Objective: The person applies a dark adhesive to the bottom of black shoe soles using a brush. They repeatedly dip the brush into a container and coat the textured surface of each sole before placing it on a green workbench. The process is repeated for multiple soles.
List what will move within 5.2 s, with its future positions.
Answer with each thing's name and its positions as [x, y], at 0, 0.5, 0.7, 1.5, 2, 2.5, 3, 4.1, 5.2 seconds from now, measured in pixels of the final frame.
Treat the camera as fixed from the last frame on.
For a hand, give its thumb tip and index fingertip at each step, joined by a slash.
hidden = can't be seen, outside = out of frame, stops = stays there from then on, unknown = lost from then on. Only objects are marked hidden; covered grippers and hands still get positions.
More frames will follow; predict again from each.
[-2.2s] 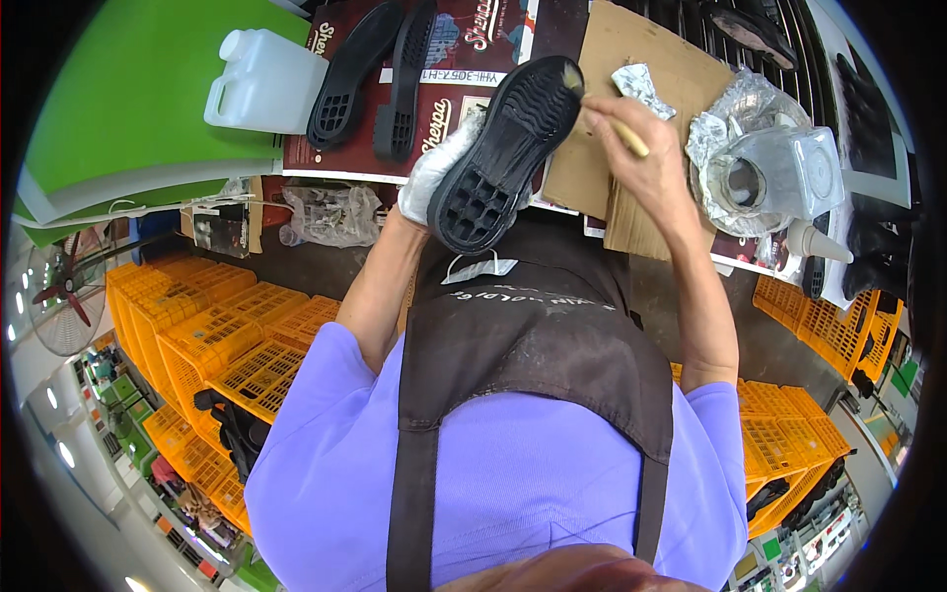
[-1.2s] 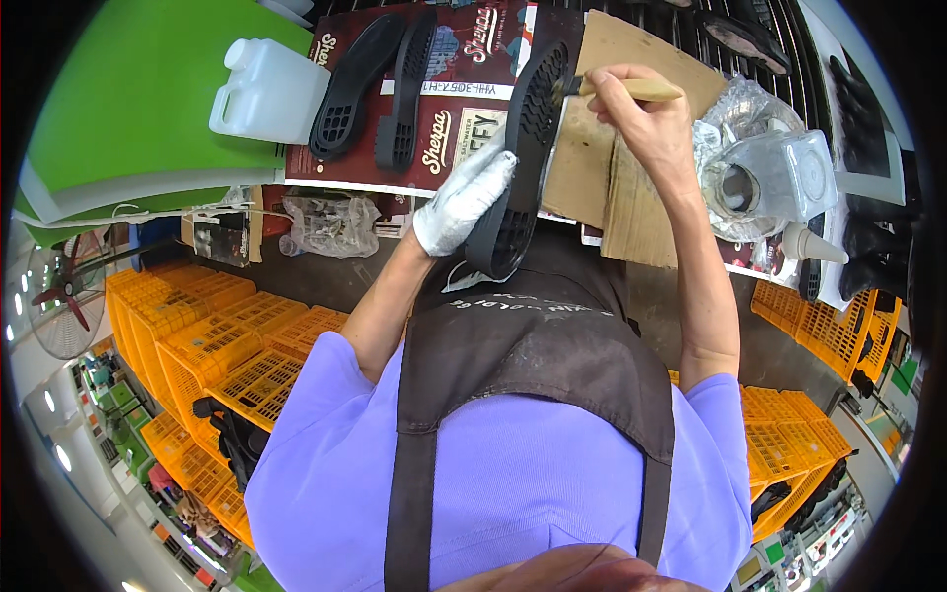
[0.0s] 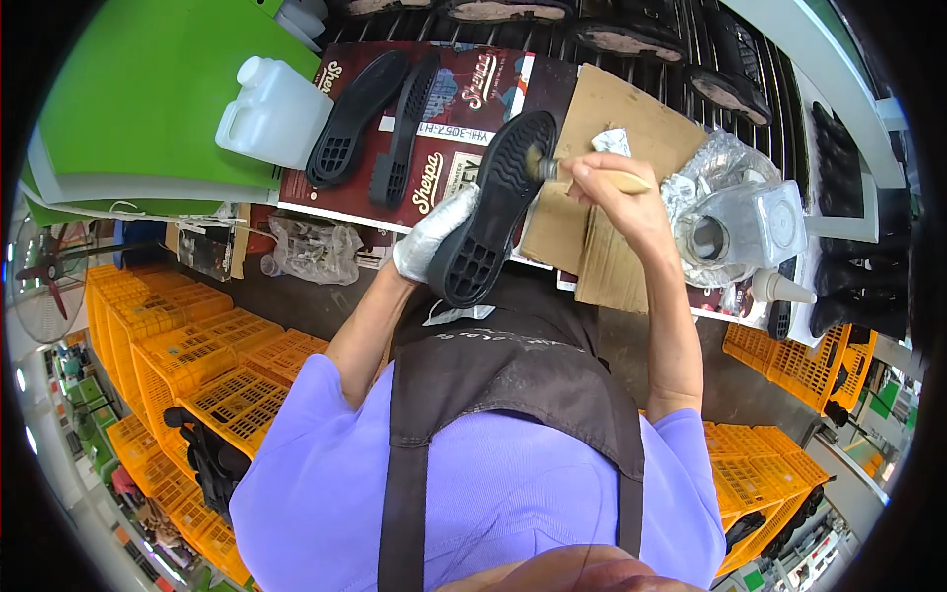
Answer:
black shoe sole: [493, 207] [494, 173] [511, 164] hidden hidden hidden hidden hidden hidden
black shoe sole: [404, 129] [404, 129] [404, 129] [404, 129] [404, 129] [419, 99] [407, 95] [549, 185] [575, 188]
wooden-handled glue brush: [587, 173] [616, 206] [697, 194] [655, 216] [669, 217] [694, 242] [738, 269] [739, 289] [716, 283]
left hand: [469, 188]/[510, 193] [456, 168]/[507, 175] [457, 156]/[520, 164] unknown
right hand: [584, 167]/[574, 166] [625, 223]/[611, 208] [713, 211]/[701, 194] [679, 228]/[668, 214] [682, 221]/[673, 208] [704, 240]/[694, 227] [733, 260]/[730, 258] [732, 271]/[726, 280] [705, 280]/[711, 270]

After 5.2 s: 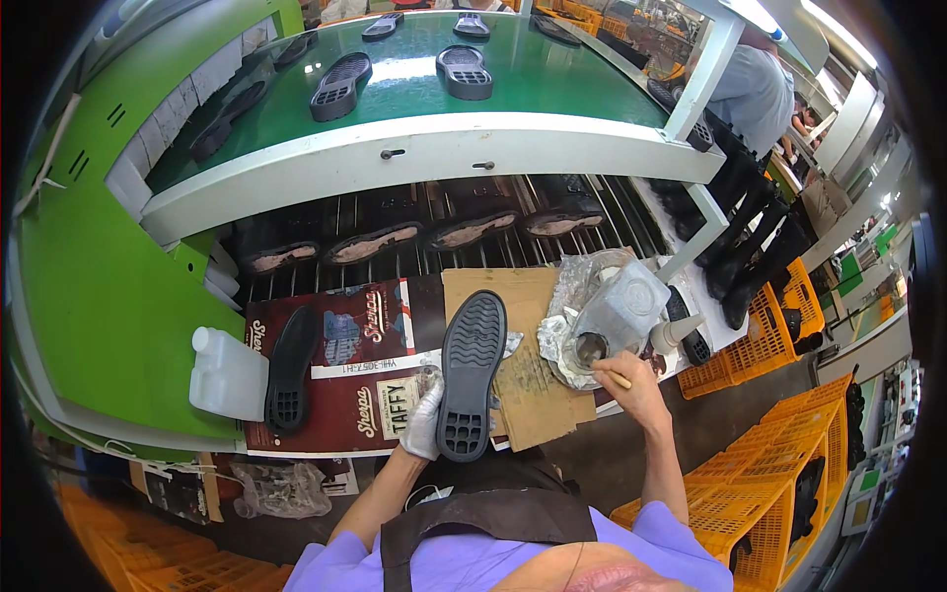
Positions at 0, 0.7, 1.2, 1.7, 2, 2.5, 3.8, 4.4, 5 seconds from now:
black shoe sole: [471, 374] [436, 355] [425, 356] [439, 375] [433, 378] [437, 378] [469, 399] [453, 398] [422, 379]
wooden-handled glue brush: [610, 373] [632, 358] [571, 358] [482, 389] [519, 361] [507, 373] [490, 354] [489, 343] [464, 393]
left hand: [435, 377]/[477, 377] [469, 382]/[455, 336] [485, 367]/[458, 317] [488, 392]/[448, 337] [491, 381]/[471, 341] [494, 383]/[459, 337] [483, 440]/[492, 412] [437, 407]/[466, 401] [384, 367]/[426, 366]
right hand: [600, 377]/[600, 367] [637, 356]/[631, 355] [591, 356]/[578, 350] [482, 390]/[476, 382] [522, 354]/[514, 352] [505, 367]/[499, 364] [488, 350]/[479, 351] [483, 338]/[475, 340] [458, 394]/[450, 390]

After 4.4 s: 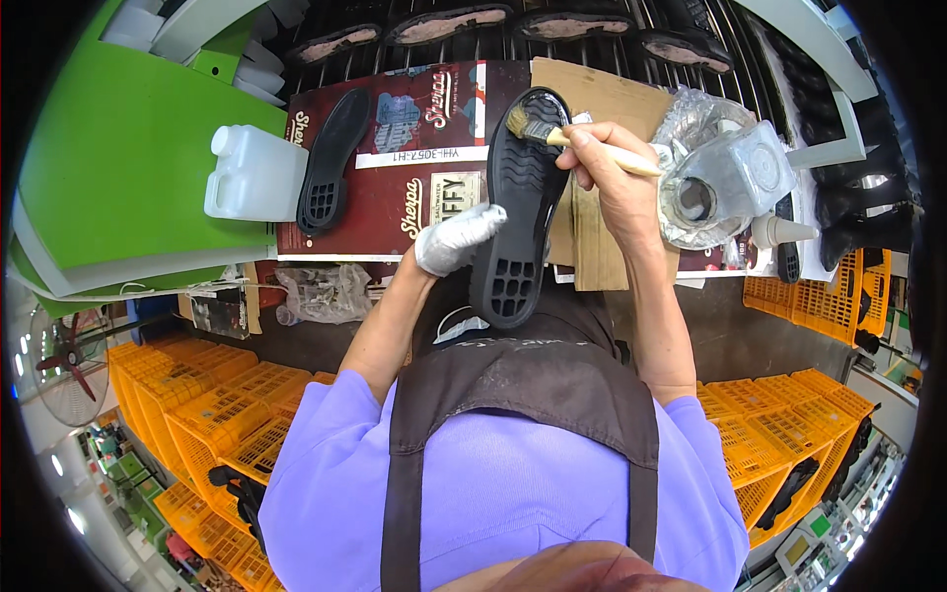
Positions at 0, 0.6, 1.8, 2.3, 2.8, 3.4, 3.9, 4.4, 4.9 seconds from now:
black shoe sole: [521, 207] [486, 175] [501, 234] [500, 259] [485, 208] [450, 163] [474, 178] [500, 187] [520, 223]
wooden-handled glue brush: [583, 145] [536, 201] [516, 251] [517, 256] [610, 198] [623, 163] [531, 202] [488, 218] [528, 177]
left hand: [498, 214]/[536, 215] [439, 155]/[494, 161] [489, 218]/[518, 214] [484, 234]/[516, 246] [464, 168]/[508, 186] [543, 176]/[505, 101] [545, 181]/[538, 151] [554, 225]/[539, 215] [531, 288]/[553, 242]
right hand: [577, 136]/[564, 137] [528, 201]/[519, 195] [520, 259]/[508, 248] [535, 270]/[518, 259] [618, 216]/[605, 205] [626, 153]/[617, 146] [522, 189]/[513, 189] [473, 214]/[465, 215] [517, 180]/[516, 184]

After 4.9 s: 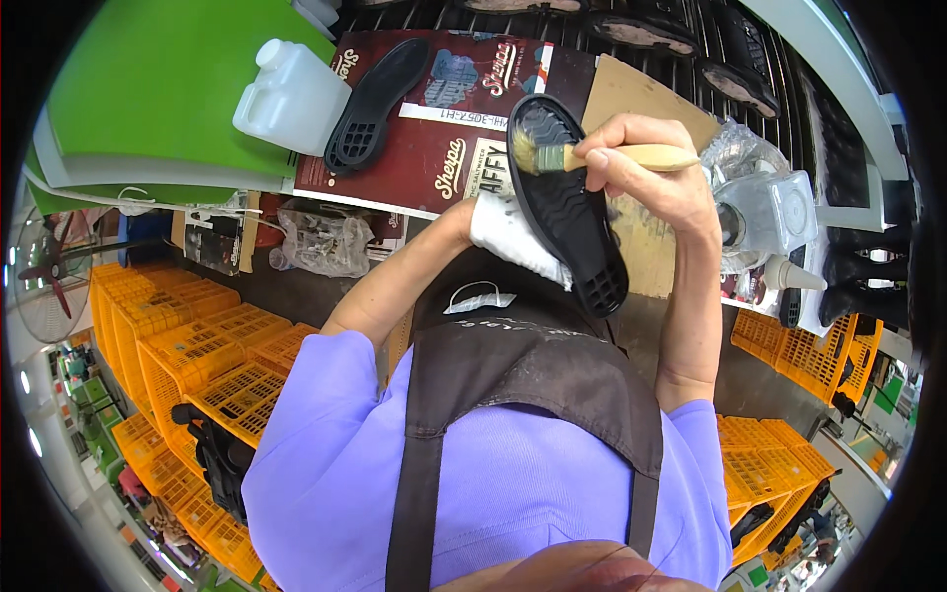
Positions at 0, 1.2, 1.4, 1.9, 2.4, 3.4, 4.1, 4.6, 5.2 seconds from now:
black shoe sole: [567, 204] [529, 174] [522, 169] [527, 158] [519, 177] [558, 154] hidden hidden hidden
wooden-handled glue brush: [604, 157] [614, 178] [614, 183] [581, 205] [615, 122] [681, 231] [786, 282] [738, 234] [755, 245]
left hand: [565, 270]/[594, 230] [499, 146]/[544, 160] [495, 145]/[540, 155] [515, 156]/[536, 142] [488, 155]/[539, 160] [526, 130]/[579, 155] unknown
right hand: [595, 156]/[588, 162] [598, 186]/[591, 176] [603, 183]/[593, 172] [573, 200]/[559, 207] [599, 129]/[590, 112] [661, 252]/[655, 233] [779, 293]/[778, 276] [722, 230]/[710, 214] [742, 231]/[730, 226]

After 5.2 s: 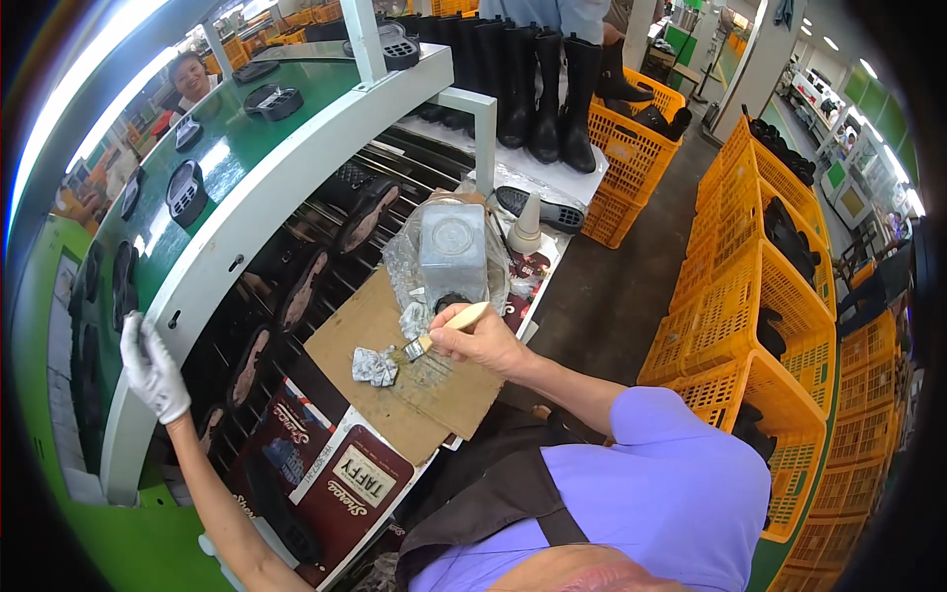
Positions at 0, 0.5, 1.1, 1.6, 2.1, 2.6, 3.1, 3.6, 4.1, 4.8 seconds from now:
wooden-handled glue brush: [441, 333] [490, 267] [466, 291] [458, 286] stops
left hand: [144, 328]/[133, 314] [155, 319]/[146, 307] [165, 326]/[150, 309] [160, 324]/[147, 315] [151, 304]/[142, 306] [139, 313]/[132, 282] [154, 298]/[144, 308] [184, 339]/[144, 319] [241, 409]/[210, 385] [238, 487]/[202, 479]
right hand: [436, 331]/[435, 334] [491, 261]/[493, 257] [467, 291]/[474, 290] [492, 321]/[493, 315] [531, 443]/[526, 436] [521, 449]/[519, 444] [500, 447]/[499, 448] [497, 446]/[496, 447] [488, 468]/[489, 468] [475, 467]/[471, 464]

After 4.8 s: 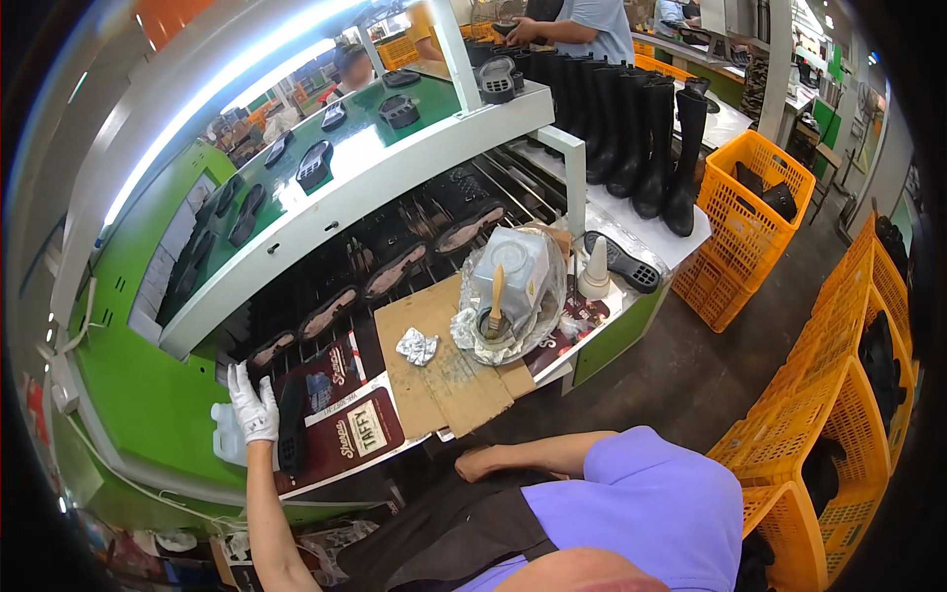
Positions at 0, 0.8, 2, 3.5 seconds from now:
left hand: [263, 381]/[240, 361] [267, 573]/[250, 578] outside outside
right hand: [472, 476]/[472, 473] [439, 489]/[444, 488] [418, 553]/[415, 549] [272, 562]/[261, 546]

